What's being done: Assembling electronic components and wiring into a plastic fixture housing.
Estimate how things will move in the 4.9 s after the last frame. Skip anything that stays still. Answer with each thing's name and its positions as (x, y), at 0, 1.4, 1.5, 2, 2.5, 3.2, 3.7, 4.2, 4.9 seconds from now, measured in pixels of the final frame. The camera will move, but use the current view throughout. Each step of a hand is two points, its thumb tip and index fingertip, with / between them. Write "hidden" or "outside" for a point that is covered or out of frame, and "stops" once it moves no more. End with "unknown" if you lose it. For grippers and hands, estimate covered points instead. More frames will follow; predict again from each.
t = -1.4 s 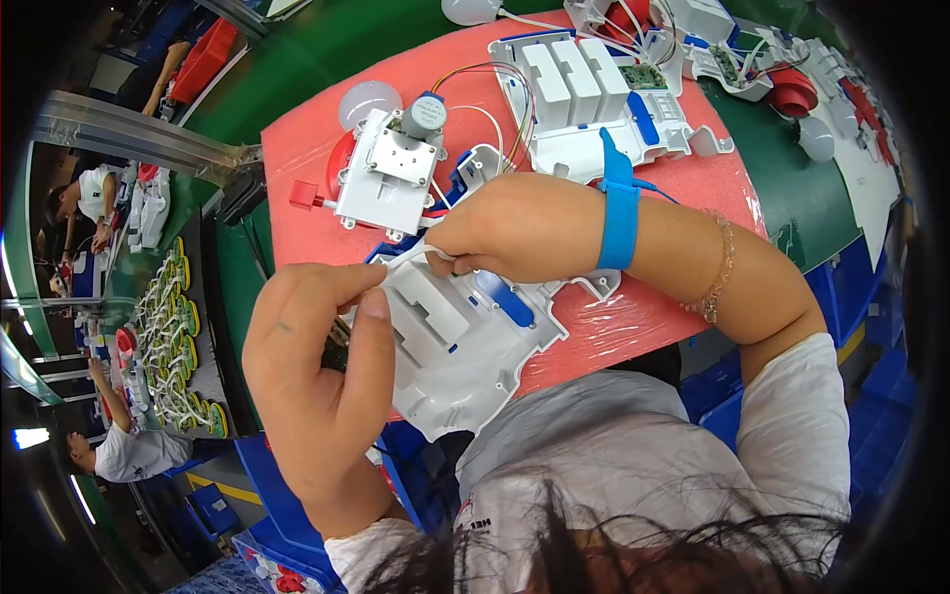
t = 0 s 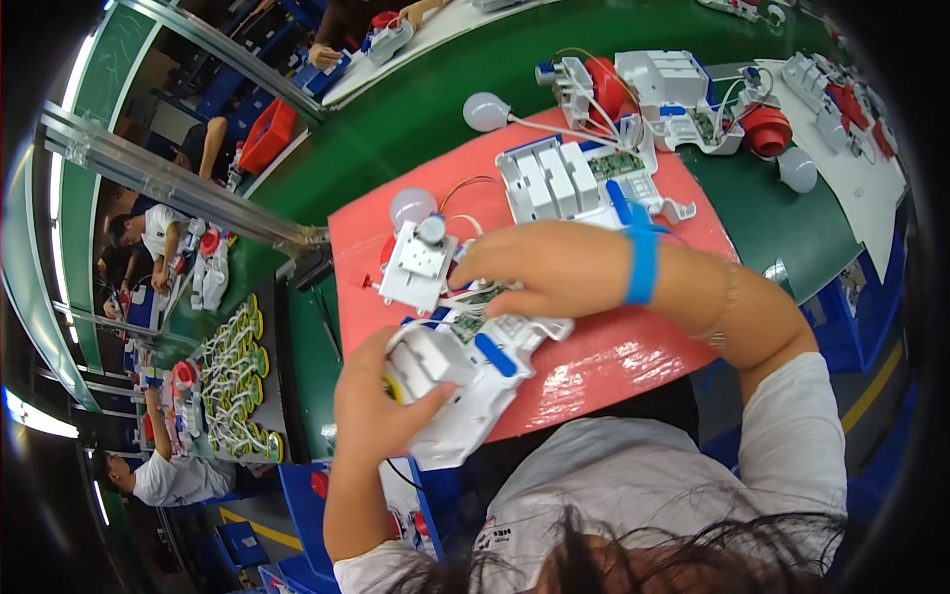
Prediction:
white housing assembly with red horn and bulb: (453, 356) (449, 54) stops
white housing assembly with red horn and bulb: (579, 175) (577, 245) (571, 264) (585, 254) (584, 251) (595, 261) (597, 263) (601, 275) (601, 277)
yellow oval part with white cable: (392, 389) (494, 18) stops
left hand: (444, 385)/(403, 330) (581, 146)/(566, 129) (588, 144)/(570, 136) (565, 146)/(516, 128) (579, 161)/(536, 140) (623, 198)/(554, 119) (616, 200)/(557, 116) unknown
right hand: (497, 309)/(467, 283) (625, 356)/(604, 338) (649, 215)/(645, 160) (622, 93)/(595, 96) (671, 118)/(668, 98) (632, 245)/(623, 236) stops

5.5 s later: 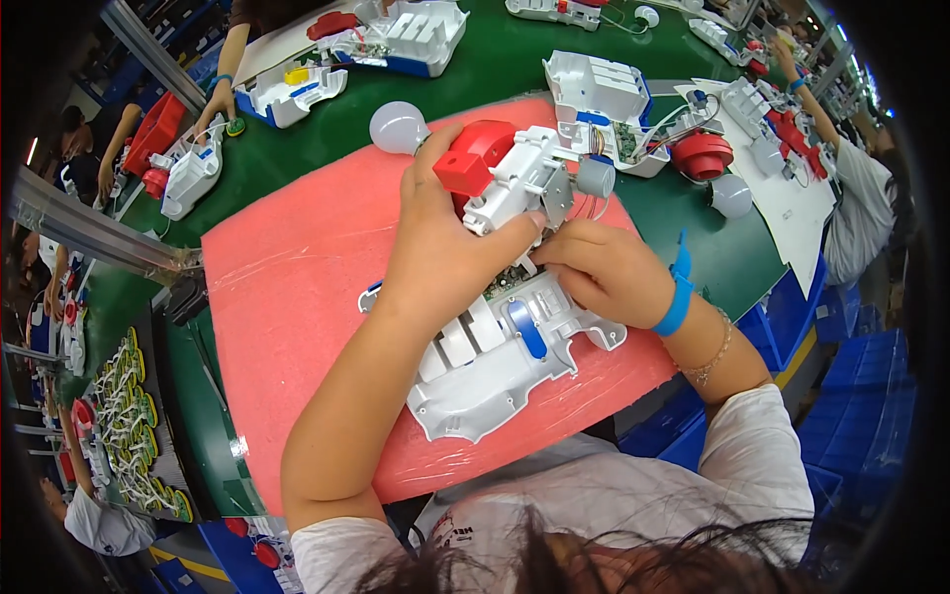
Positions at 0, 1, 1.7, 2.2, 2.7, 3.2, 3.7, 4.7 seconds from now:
white housing assembly with red horn and bulb: (502, 304) (497, 300) (492, 302) (489, 302) (482, 302) (484, 288) (484, 283) (478, 307)
left hand: (530, 224)/(456, 131) (524, 213)/(452, 130) (506, 213)/(433, 135) (510, 214)/(446, 139) (493, 226)/(453, 147) (262, 290)/(237, 270) (166, 386)/(151, 370) (463, 116)/(466, 91)
right hand: (563, 274)/(543, 262) (546, 267)/(544, 250) (528, 275)/(524, 265) (532, 287)/(525, 276) (554, 295)/(535, 284) (578, 259)/(555, 243) (601, 217)/(587, 212) (503, 285)/(485, 276)

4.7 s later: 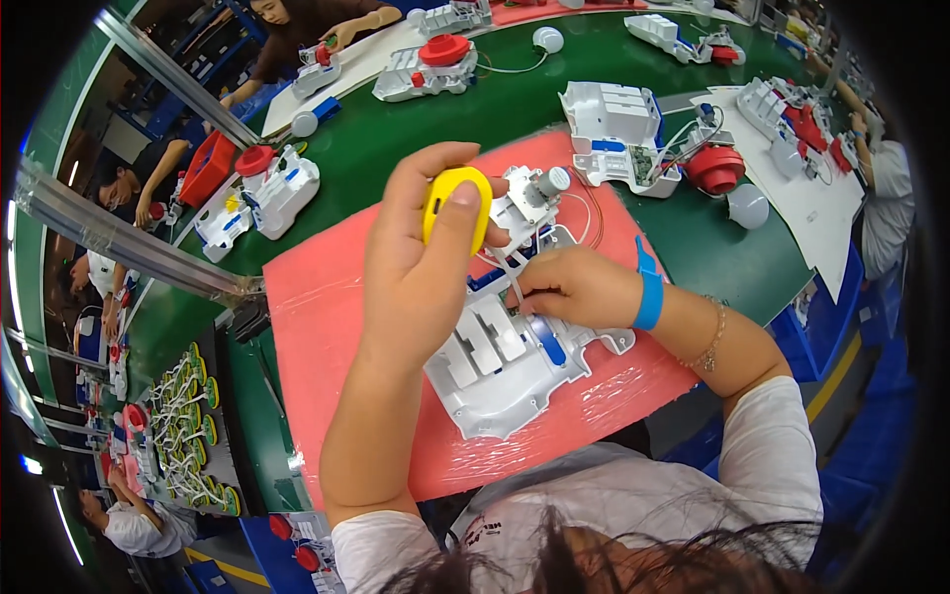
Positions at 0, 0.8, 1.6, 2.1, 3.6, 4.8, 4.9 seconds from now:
white housing assembly with red horn and bulb: (508, 330) (508, 330) (511, 314) (521, 285) (332, 127) stops
white housing assembly with red horn and bulb: (426, 70) (426, 70) (426, 70) (373, 89) (280, 359) (403, 175) (409, 192)
yellow oval part with white cable: (457, 209) (440, 238) (420, 311) stops
left hand: (466, 181)/(472, 154) (462, 212)/(465, 173) (394, 196)/(390, 183) (385, 137)/(378, 126) (441, 419)/(426, 403) (389, 264)/(386, 251) (416, 297)/(414, 279)
right hand: (528, 309)/(513, 302) (525, 309)/(519, 307) (598, 372)/(588, 365) (595, 379)/(582, 368) (459, 366)/(408, 239) (509, 125)/(472, 133) (516, 124)/(476, 132)

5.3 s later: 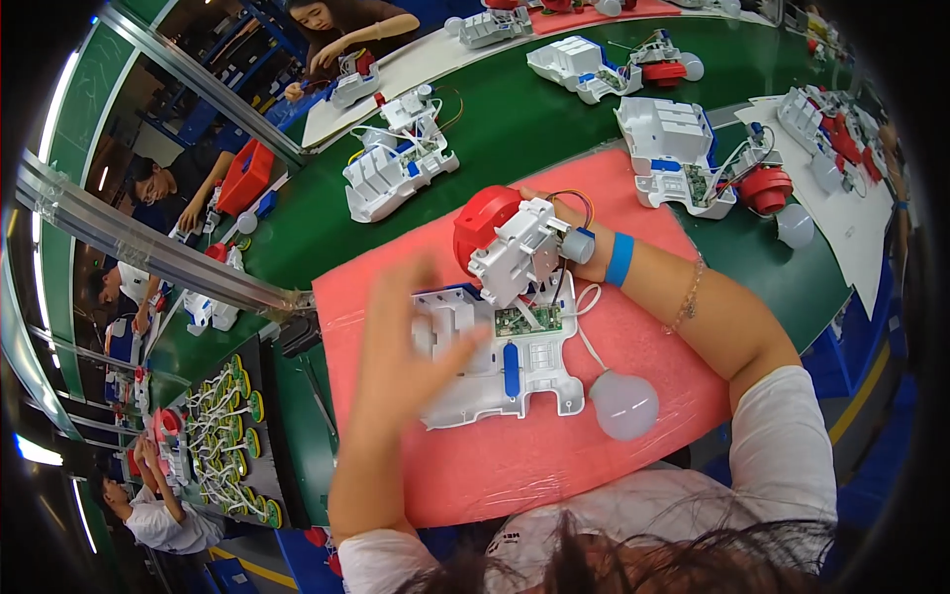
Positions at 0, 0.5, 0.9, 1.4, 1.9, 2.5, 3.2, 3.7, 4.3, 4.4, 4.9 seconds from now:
white housing assembly with red horn and bulb: (502, 327) (477, 336) (467, 360) (466, 355) (472, 359) (472, 358) (474, 360) (469, 374) (422, 407) (415, 416) (423, 423)
white housing assembly with red horn and bulb: (600, 68) (600, 68) (600, 68) (600, 68) (600, 68) (600, 68) (600, 68) (600, 68) (477, 109) (477, 118) (552, 204)
left hand: (484, 340)/(446, 262) (504, 272)/(460, 215) (505, 280)/(453, 227) (494, 286)/(474, 212) (495, 284)/(477, 211) (493, 284)/(479, 215) (495, 287)/(476, 219) (474, 297)/(456, 228) (426, 320)/(433, 309) (409, 334)/(416, 316) (280, 407)/(254, 392)
right hand: (523, 185)/(491, 220) (546, 330)/(527, 323) (536, 345)/(529, 339) (549, 345)/(530, 339) (551, 351)/(546, 344) (548, 337)/(541, 330) (565, 353)/(541, 336) (559, 361)/(530, 352) (499, 143)/(489, 127) (498, 158)/(484, 141) (584, 297)/(573, 273)

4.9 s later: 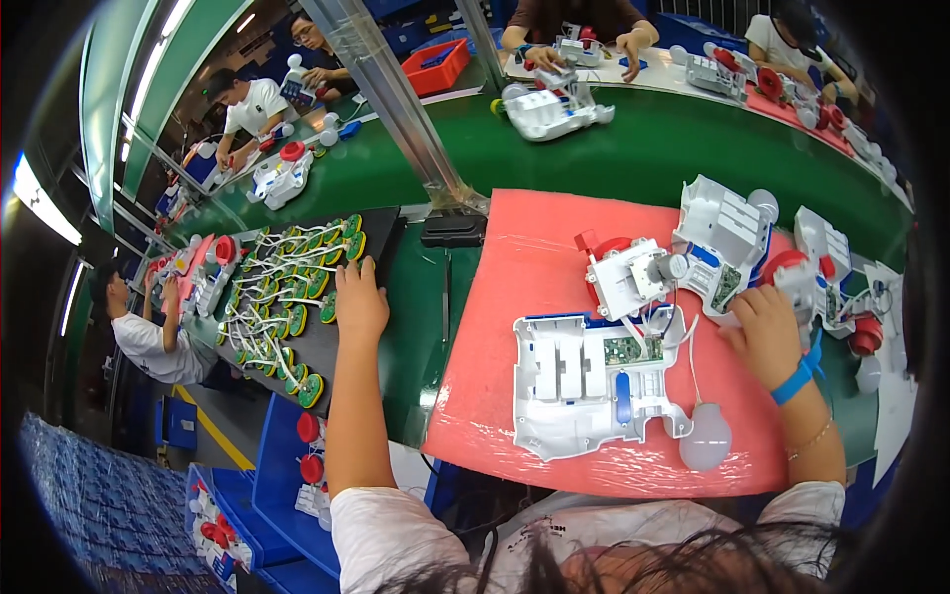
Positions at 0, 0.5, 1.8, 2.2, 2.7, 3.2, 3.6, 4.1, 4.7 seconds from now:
white housing assembly with red horn and bulb: (601, 364) (601, 364) (601, 364) (601, 364) (573, 283) (553, 81) (657, 117) (563, 137) (563, 137)
white housing assembly with red horn and bulb: (738, 249) (730, 262) (730, 262) (730, 262) (730, 262) (730, 261) (726, 291) (720, 327) (699, 391)
yellow oval part with white cable: hidden (537, 208) (628, 246) (588, 307) (507, 236) (508, 183) (507, 145) (506, 105) (506, 105)
left hand: (380, 287)/(363, 258) (545, 211)/(538, 151) (653, 257)/(655, 221) (583, 368)/(599, 293) (526, 277)/(508, 211) (530, 71)/(523, 67) (660, 112)/(625, 86) (734, 280)/(726, 254) (676, 353)/(671, 326)
right hand: (731, 334)/(736, 311) (653, 351)/(653, 275) (613, 356)/(614, 349) (608, 362)/(606, 347) (765, 355)/(766, 337) (721, 353)/(722, 323) (717, 393)/(715, 371) (730, 424)/(720, 413) (788, 307)/(817, 273)

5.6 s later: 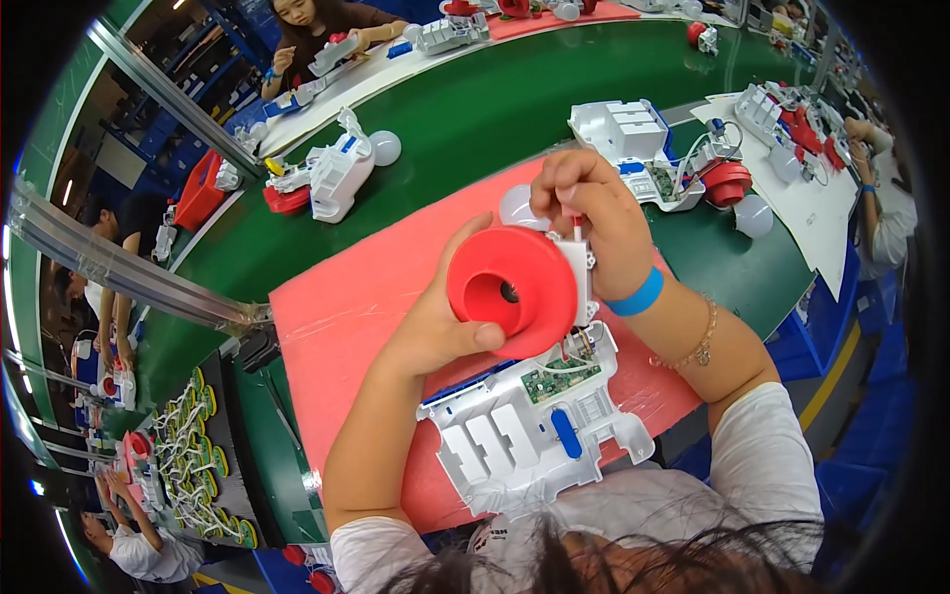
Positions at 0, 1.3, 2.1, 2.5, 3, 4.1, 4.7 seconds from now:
white housing assembly with red horn and bulb: (527, 394) (527, 400) (520, 405) (532, 404) (527, 409) stops
left hand: (497, 341)/(494, 226) (545, 328)/(480, 261) (535, 320)/(477, 261) (542, 318)/(487, 261) (547, 338)/(493, 263) (552, 342)/(500, 271) (560, 341)/(510, 278)
right hand: (568, 190)/(557, 184) (567, 361)/(553, 344) (579, 385)/(564, 373) (577, 373)/(574, 362) (580, 377)/(584, 366) (593, 399)/(576, 376) (602, 392)/(579, 373)

